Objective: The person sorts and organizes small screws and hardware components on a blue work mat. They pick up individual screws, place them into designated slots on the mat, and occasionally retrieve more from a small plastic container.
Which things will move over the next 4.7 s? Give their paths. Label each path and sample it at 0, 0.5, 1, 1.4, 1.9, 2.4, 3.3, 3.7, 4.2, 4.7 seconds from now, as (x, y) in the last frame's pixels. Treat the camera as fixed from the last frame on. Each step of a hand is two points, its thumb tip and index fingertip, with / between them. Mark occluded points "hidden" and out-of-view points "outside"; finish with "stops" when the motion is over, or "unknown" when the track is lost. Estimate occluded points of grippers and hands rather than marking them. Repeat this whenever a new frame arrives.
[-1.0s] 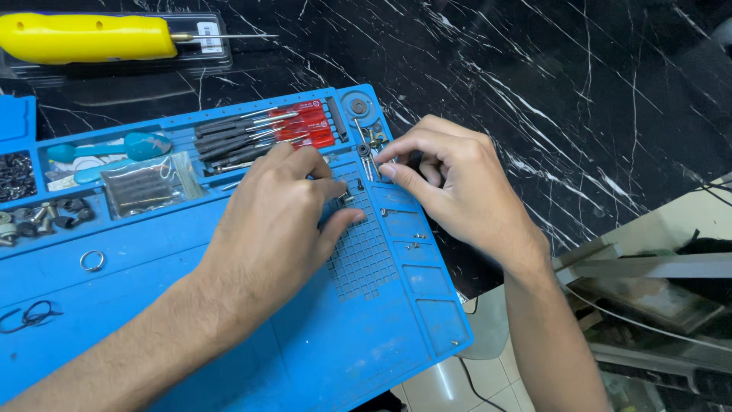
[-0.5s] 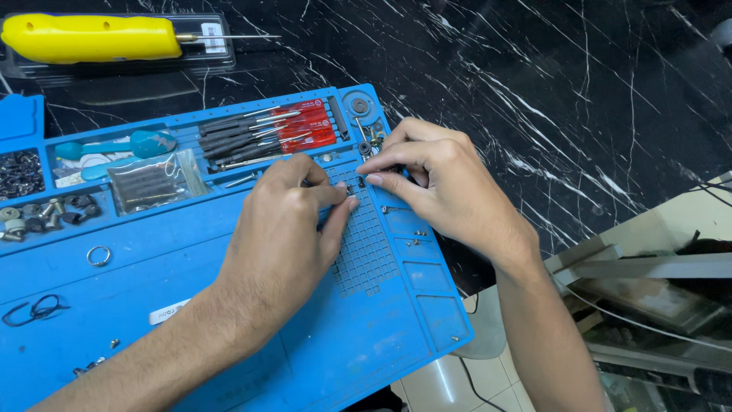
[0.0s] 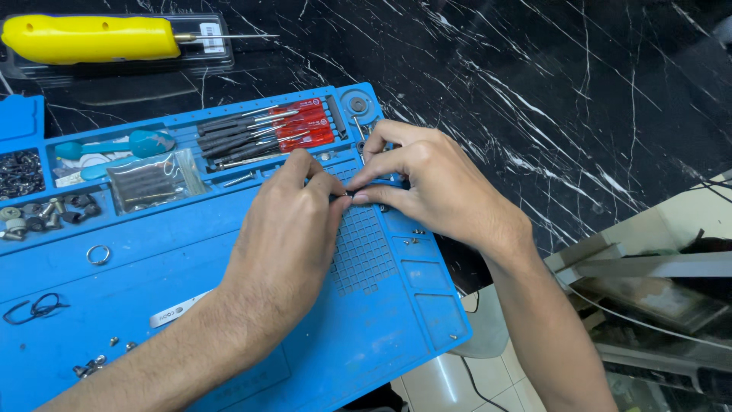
small silver screw: (417, 231) (417, 231) (417, 231) (417, 231) (417, 231) (417, 231) (410, 237) (433, 223) (449, 254) hidden
thin silver screw: (411, 241) (411, 241) (411, 241) (411, 241) (411, 241) (411, 241) hidden hidden hidden (223, 231)
left hand: (345, 198)/(339, 192) (353, 176)/(359, 175) (339, 175)/(369, 165) (353, 169)/(358, 163) (359, 179)/(356, 175) (388, 163)/(386, 156) (412, 245)/(396, 244) (383, 235)/(392, 246) (388, 244)/(403, 237) (216, 232)/(231, 242)
right hand: (352, 201)/(346, 190) (398, 174)/(395, 170) (404, 176)/(402, 168) (389, 183)/(392, 177) (380, 183)/(384, 176) (406, 155)/(405, 154) (421, 245)/(415, 234) (436, 220)/(436, 219) (445, 253)/(447, 248) (281, 322)/(276, 322)

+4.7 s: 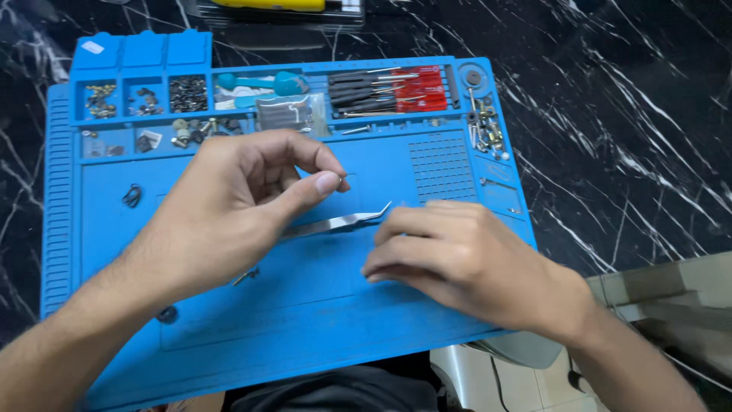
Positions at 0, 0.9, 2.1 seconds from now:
thin silver screw: (348, 175) hidden (243, 190)
left hand: (337, 176)/(344, 190) (319, 262)/(320, 258) (226, 191)/(236, 197)
right hand: (377, 270)/(371, 269) (337, 271)/(327, 260) (348, 266)/(352, 267)

